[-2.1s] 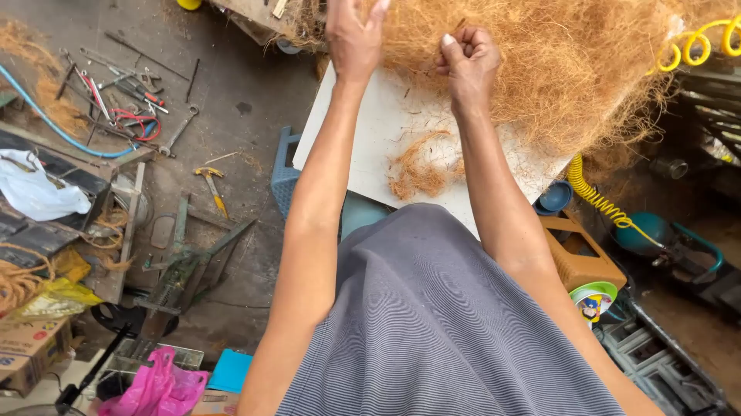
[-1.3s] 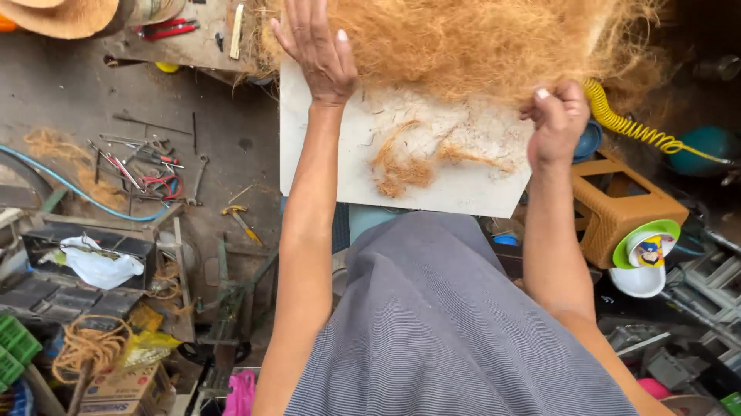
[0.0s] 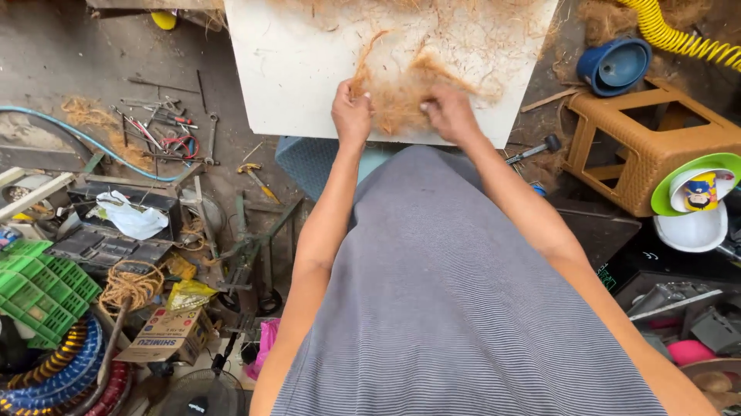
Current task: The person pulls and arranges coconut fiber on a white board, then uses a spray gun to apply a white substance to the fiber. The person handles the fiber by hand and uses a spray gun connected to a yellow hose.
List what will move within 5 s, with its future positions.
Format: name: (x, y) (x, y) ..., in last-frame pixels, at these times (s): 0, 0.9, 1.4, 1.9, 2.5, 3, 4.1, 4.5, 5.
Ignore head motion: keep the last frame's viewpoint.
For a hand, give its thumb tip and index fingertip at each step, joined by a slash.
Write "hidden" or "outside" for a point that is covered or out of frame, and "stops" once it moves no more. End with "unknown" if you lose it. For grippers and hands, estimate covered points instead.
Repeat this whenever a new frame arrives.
small tuft of coconut fiber: (401, 104) (425, 85) (435, 62) (459, 112) (409, 98) stops
left hand: (365, 95)/(362, 82) (416, 94)/(418, 93) (414, 106)/(401, 61) (453, 107)/(442, 114) (331, 56)/(325, 31) outside/(235, 1) outside outside outside
right hand: (425, 105)/(424, 105) (432, 103)/(430, 42) (453, 43)/(460, 53) outside outside outside outside outside outside

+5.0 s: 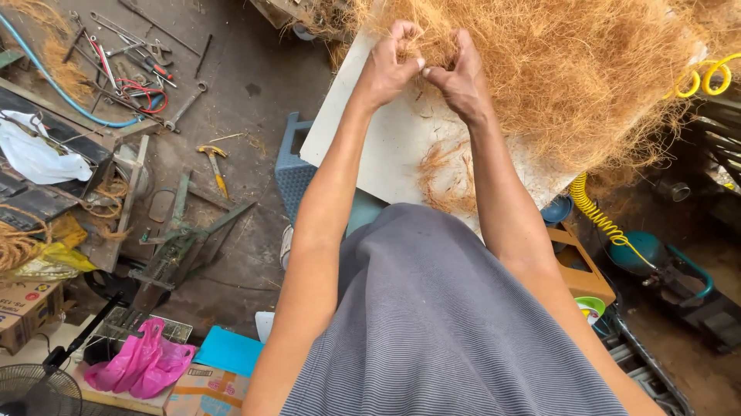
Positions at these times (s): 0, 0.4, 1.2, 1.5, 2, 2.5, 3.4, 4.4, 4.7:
large mat of coconut fiber: (550, 64) (546, 65) (544, 67) (542, 70) (544, 65) (544, 63) (526, 65) (523, 58) (511, 58)
left hand: (421, 59)/(422, 36) (406, 46)/(401, 32) (404, 64)/(398, 39) (417, 40)/(394, 20) (423, 43)/(406, 20) (421, 37)/outside (434, 14)/outside (488, 39)/outside (525, 86)/(535, 46)
right hand: (425, 69)/(447, 26) (420, 70)/(433, 45) (410, 82)/(432, 54) (423, 65)/(421, 77) (429, 50)/(431, 56) (421, 52)/(425, 53) (462, 75)/(473, 45) (585, 144)/(615, 150) (576, 128)/(620, 123)

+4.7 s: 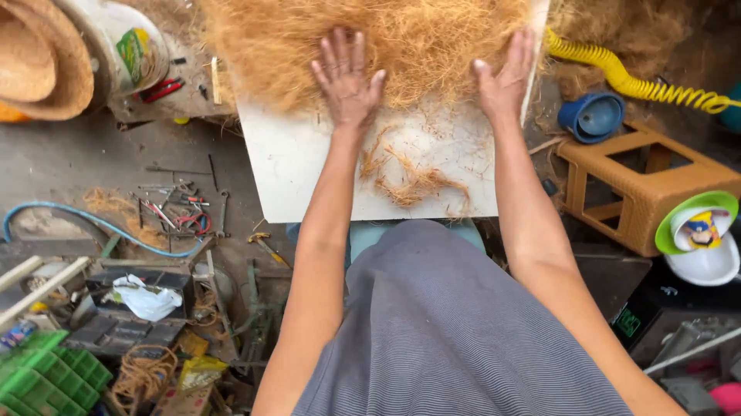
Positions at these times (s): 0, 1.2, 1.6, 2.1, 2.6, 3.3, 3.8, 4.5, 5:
large mat of coconut fiber: (376, 44) (384, 98) (384, 98) (384, 98) (384, 98) (384, 98) (384, 98) hidden hidden
small tuft of coconut fiber: (411, 185) (411, 185) (427, 178) (468, 165) (512, 180) (637, 116) hidden hidden hidden
left hand: (384, 66)/(356, 34) (395, 126)/(387, 98) (430, 195)/(430, 197) (467, 191)/(468, 189) (514, 221)/(525, 223) (521, 215)/(515, 200) (545, 262)/(542, 248) (511, 344)/(518, 334) (527, 358)/(534, 351)

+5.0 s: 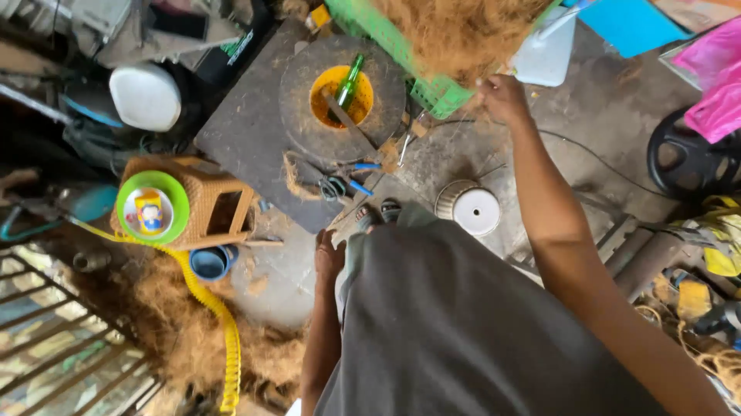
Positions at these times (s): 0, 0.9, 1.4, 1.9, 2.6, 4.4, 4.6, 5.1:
handful of coconut fiber: hidden hidden hidden outside outside hidden (335, 26) (284, 329)
left hand: (343, 246)/(335, 235) outside outside outside outside outside (360, 68)/(325, 62) (320, 330)/(303, 350)
right hand: (476, 90)/(485, 100) outside outside outside outside unknown

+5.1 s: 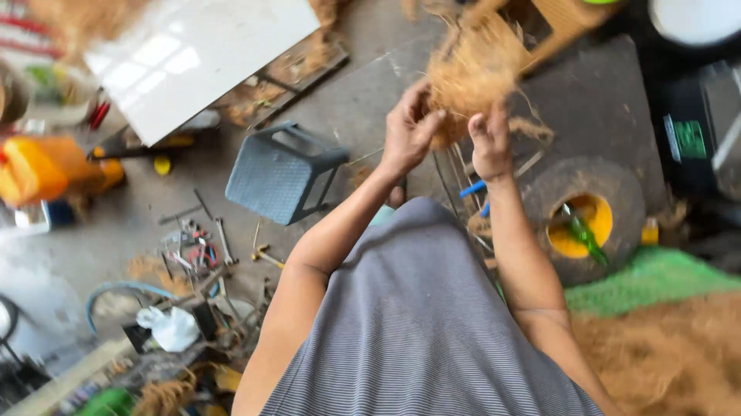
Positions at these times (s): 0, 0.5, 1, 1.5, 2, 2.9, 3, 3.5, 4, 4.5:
handful of coconut fiber: (472, 75) (323, 38) outside outside outside outside outside outside outside outside
left hand: (444, 113)/(431, 79) (311, 48)/(305, 32) outside outside outside outside outside outside outside outside
right hand: (479, 114)/(481, 90) (330, 17)/(332, 43) outside outside outside outside outside outside outside outside

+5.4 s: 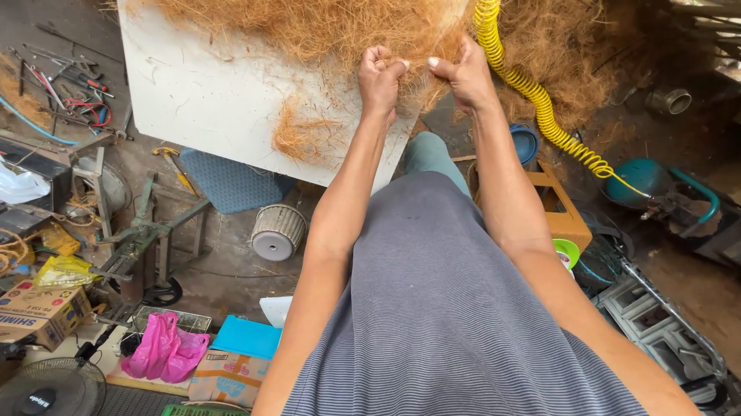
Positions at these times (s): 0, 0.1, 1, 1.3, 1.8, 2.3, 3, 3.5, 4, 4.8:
handful of coconut fiber: (431, 69) (426, 69) (437, 62) (429, 48) (430, 32) (431, 23) (408, 21) hidden hidden hidden
small clump of coconut fiber: (299, 133) (299, 133) (299, 133) (299, 133) (299, 133) (299, 133) (299, 133) (299, 133) (299, 133) (290, 173)
left hand: (404, 64)/(390, 56) (404, 67)/(390, 56) (386, 52)/(377, 38) (420, 79)/(418, 55) (427, 84)/(430, 52) (436, 85)/(443, 48) (436, 84)/(437, 44) (439, 89)/(436, 41) (390, 129)/(394, 113) (291, 156)/(287, 163)
right hand: (425, 61)/(441, 33) (426, 63)/(451, 30) (436, 53)/(480, 29) (442, 29)/(437, 24) (446, 29)/(445, 32) (446, 21)/(443, 16) unknown

